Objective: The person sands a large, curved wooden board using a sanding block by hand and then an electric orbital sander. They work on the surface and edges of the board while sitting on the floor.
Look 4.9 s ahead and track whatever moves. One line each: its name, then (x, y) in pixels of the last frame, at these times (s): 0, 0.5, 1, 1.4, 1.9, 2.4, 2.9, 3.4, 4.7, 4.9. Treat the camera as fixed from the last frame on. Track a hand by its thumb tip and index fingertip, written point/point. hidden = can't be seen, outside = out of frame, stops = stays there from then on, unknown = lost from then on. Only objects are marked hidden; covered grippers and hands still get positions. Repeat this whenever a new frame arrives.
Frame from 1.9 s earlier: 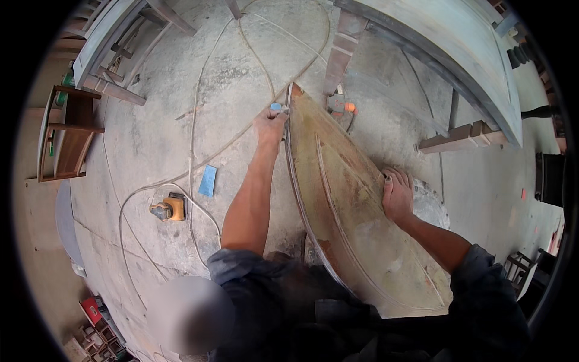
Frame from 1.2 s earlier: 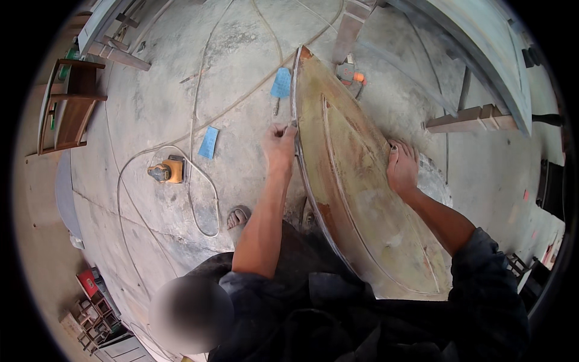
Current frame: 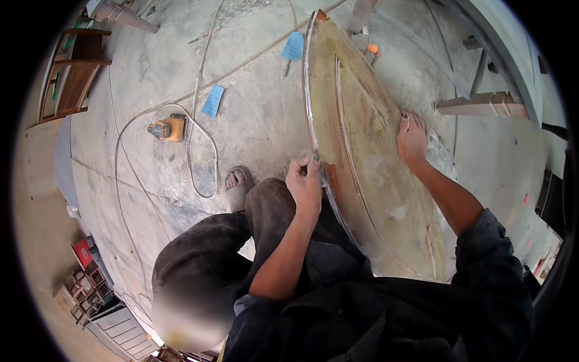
small dark gray sanding block: (316, 161) (313, 142) (301, 79) (301, 58) (307, 57) (307, 54) (316, 159) (326, 197) (309, 165) (262, 145)
left hand: (318, 165)/(316, 167) (310, 131)/(308, 132) (303, 86)/(298, 85) (302, 68)/(298, 67) (308, 54)/(305, 54) (304, 57)/(302, 57) (317, 155)/(314, 157) (326, 185)/(323, 188) (305, 164)/(303, 169) (249, 130)/(247, 134)

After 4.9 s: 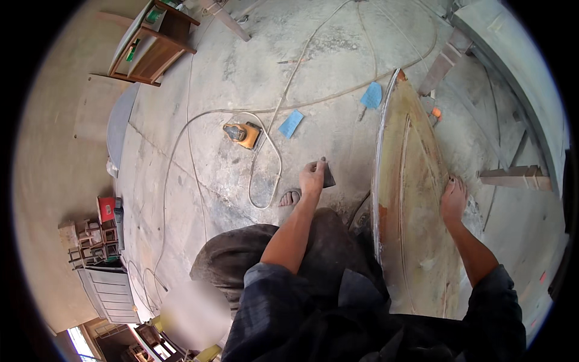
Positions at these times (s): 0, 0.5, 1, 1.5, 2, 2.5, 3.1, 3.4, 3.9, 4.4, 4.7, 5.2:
small dark gray sanding block: (327, 176) (322, 160) stops
orange electric orbital sander: (242, 134) (247, 134) (247, 131) (272, 181) (391, 296) (460, 245) (456, 249) (455, 249) (464, 202) (425, 82) (466, 188) (462, 325)
large curved wooden board: (413, 206) (420, 202) (414, 205) (413, 199) (444, 227) (420, 222) (428, 219) (425, 207) (424, 200) (427, 198) (421, 218) (422, 232)
left hand: (318, 160)/(315, 163) (248, 129)/(229, 137) (232, 130)/(238, 134) (240, 150)/(266, 146) (379, 285)/(401, 240) (400, 244)/(415, 228) (408, 238)/(415, 223) (389, 189)/(369, 178) (393, 194)/(371, 183) (397, 195)/(376, 183) (390, 187)/(368, 179) (383, 182)/(360, 174)
right hand: (452, 181)/(453, 174) (457, 188)/(456, 180) (455, 187)/(454, 181) (449, 177)/(455, 169) (389, 286)/(394, 221) (458, 251)/(470, 248) (459, 252)/(477, 234) (458, 252)/(475, 237) (471, 194)/(482, 185) (419, 59)/(428, 64) (474, 168)/(474, 170) (473, 318)/(477, 322)

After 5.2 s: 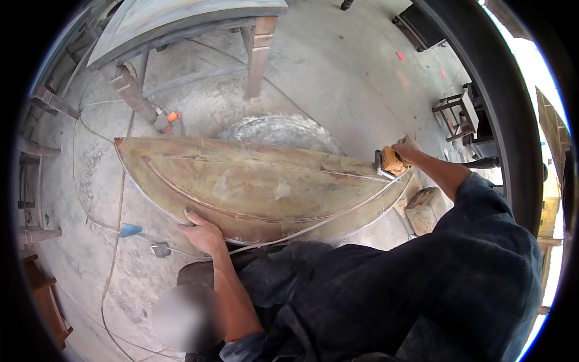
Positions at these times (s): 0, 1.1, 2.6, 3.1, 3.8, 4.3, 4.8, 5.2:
orange electric orbital sander: (392, 161) (348, 157) (326, 162) (326, 161) (289, 154) (251, 145) (241, 147) (219, 143)
large curved wooden board: (253, 188) (251, 187) (254, 186) (253, 188) (242, 185) stops
left hand: (188, 210)/(180, 225) (189, 212)/(178, 225) (190, 210)/(178, 222) (189, 210)/(180, 225) (153, 217)/(144, 223) (123, 294)/(120, 289) (140, 293)/(133, 288) (143, 292)/(136, 287)
right hand: (391, 147)/(399, 142) (353, 156)/(352, 138) (336, 165)/(332, 148) (337, 165)/(329, 151) (299, 155)/(288, 140) (255, 146)/(241, 129) (242, 145)/(234, 127) (215, 138)/(209, 121)

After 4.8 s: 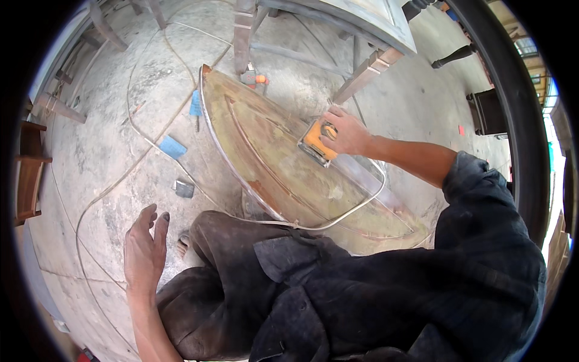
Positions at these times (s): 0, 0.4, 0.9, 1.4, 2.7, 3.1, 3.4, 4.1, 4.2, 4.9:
orange electric orbital sander: (321, 139) (303, 125) (337, 143) (289, 113) (351, 154) (348, 154) (305, 129) (354, 185) (352, 183) (283, 117)
left hand: (162, 216)/(152, 208) (165, 217)/(155, 208) (175, 218)/(166, 206) (172, 217)/(163, 206) (179, 206)/(168, 197) (174, 218)/(165, 208) (172, 219)/(162, 210) (176, 218)/(167, 209) (177, 220)/(168, 210) (177, 230)/(169, 218)
right hand: (323, 138)/(323, 120) (303, 119)/(304, 103) (339, 140)/(341, 125) (287, 105)/(291, 92) (354, 153)/(357, 139) (351, 150)/(355, 137) (307, 120)/(311, 105) (356, 183)/(360, 170) (355, 184)/(358, 170) (282, 108)/(286, 93)

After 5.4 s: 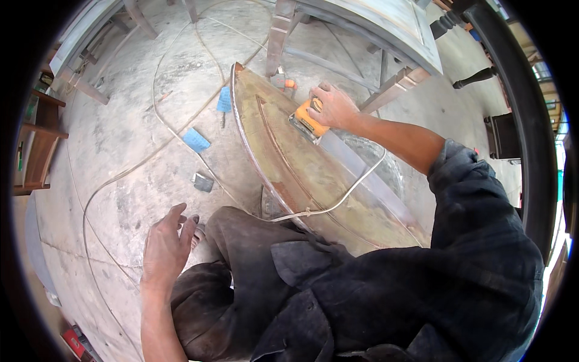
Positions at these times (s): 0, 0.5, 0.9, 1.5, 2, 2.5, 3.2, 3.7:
orange electric orbital sander: (310, 118) (295, 106) (322, 118) (288, 94) (316, 112) (296, 101) (293, 102) (253, 67)
left hand: (191, 219)/(181, 207) (196, 218)/(187, 206) (198, 218)/(189, 205) (195, 224)/(185, 210) (199, 224)/(190, 210) (193, 224)/(185, 210) (203, 231)/(193, 212) (202, 236)/(191, 219)
right hand: (311, 110)/(312, 94) (293, 96)/(296, 81) (322, 111)/(323, 96) (284, 84)/(285, 70) (315, 102)/(318, 89) (294, 91)/(297, 77) (292, 94)/(295, 82) (243, 56)/(247, 44)

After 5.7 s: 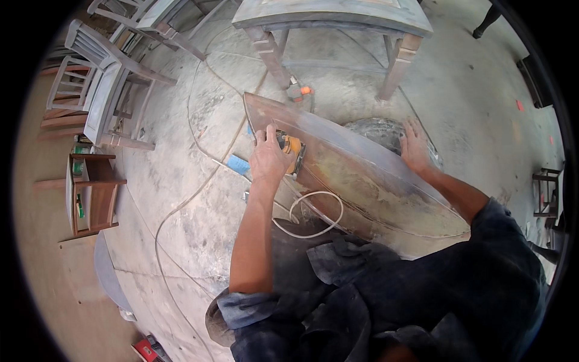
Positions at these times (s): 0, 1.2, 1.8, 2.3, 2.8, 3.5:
orange electric orbital sander: (288, 152) (305, 166) (295, 143) (320, 166) (283, 131) (284, 127)
left hand: (294, 155)/(272, 130) (312, 178)/(301, 152) (300, 148)/(290, 124) (327, 179)/(320, 154) (287, 132)/(272, 111) (287, 128)/(272, 110)

